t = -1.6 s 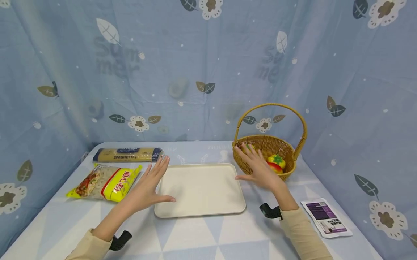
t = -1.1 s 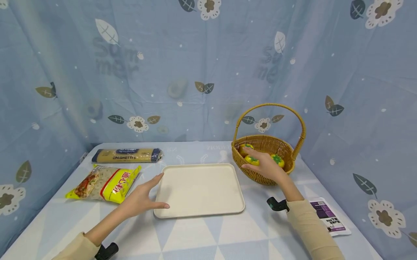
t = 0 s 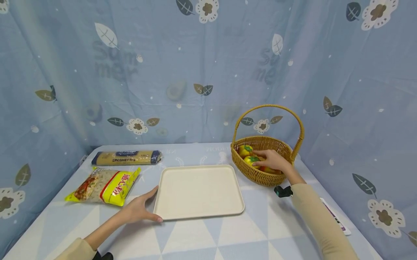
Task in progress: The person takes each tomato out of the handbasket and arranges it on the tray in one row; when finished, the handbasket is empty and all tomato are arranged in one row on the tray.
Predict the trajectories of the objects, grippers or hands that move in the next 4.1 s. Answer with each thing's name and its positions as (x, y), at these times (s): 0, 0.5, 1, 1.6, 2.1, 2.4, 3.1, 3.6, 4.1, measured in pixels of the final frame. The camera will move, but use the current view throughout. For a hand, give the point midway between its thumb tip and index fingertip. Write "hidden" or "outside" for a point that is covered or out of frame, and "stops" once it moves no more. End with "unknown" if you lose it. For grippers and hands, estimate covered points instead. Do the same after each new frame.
yellow-red tomato: (251, 162) (252, 162) (252, 162) (254, 158) (255, 152) (255, 150) (246, 153) (237, 158) (228, 160)
right hand: (251, 158) (251, 160) (251, 160) (253, 155) (256, 149) (255, 148) (246, 153) (237, 157) (228, 159)

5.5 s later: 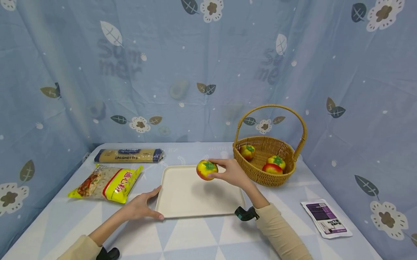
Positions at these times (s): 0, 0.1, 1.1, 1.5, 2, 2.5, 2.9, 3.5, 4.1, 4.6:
yellow-red tomato: (207, 170) (206, 171) (182, 181) (175, 183) (173, 184) stops
right hand: (206, 169) (204, 170) (180, 180) (173, 180) (171, 181) (169, 181) (171, 181) (181, 178) (195, 176) (208, 170)

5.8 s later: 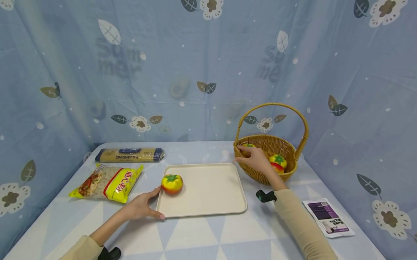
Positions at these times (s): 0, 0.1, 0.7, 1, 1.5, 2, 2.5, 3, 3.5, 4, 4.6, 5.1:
right hand: (234, 153) (236, 152) (245, 145) (248, 143) (249, 142) (248, 146) (247, 147) (247, 147) (248, 144) stops

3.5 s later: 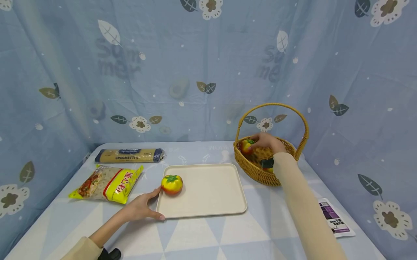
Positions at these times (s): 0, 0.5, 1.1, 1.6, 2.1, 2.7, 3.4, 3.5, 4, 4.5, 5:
yellow-red tomato: (248, 147) (249, 145) (251, 144) (249, 146) (245, 149) (234, 158) (218, 168) (215, 170) (206, 175) (199, 182) (194, 183)
right hand: (248, 144) (249, 142) (250, 142) (249, 143) (246, 148) (234, 158) (217, 168) (215, 169) (206, 174) (199, 179) (193, 180)

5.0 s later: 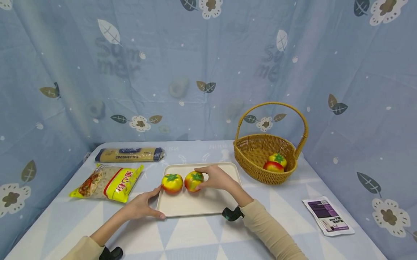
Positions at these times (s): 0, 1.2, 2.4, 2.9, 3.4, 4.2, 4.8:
right hand: (194, 179) (196, 176) (228, 167) (245, 162) (262, 159) (280, 157) (278, 156)

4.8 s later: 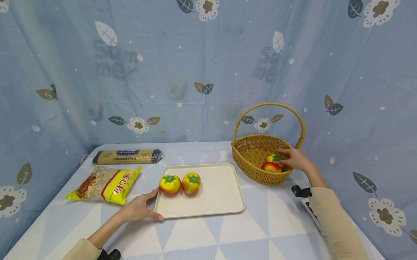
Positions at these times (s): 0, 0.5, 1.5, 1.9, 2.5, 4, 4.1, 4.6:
yellow-red tomato: (274, 160) (274, 160) (272, 159) (272, 158) (272, 155) (260, 151) (258, 152) (244, 158)
right hand: (275, 156) (272, 156) (270, 156) (268, 155) (269, 152) (256, 147) (253, 148) (240, 155)

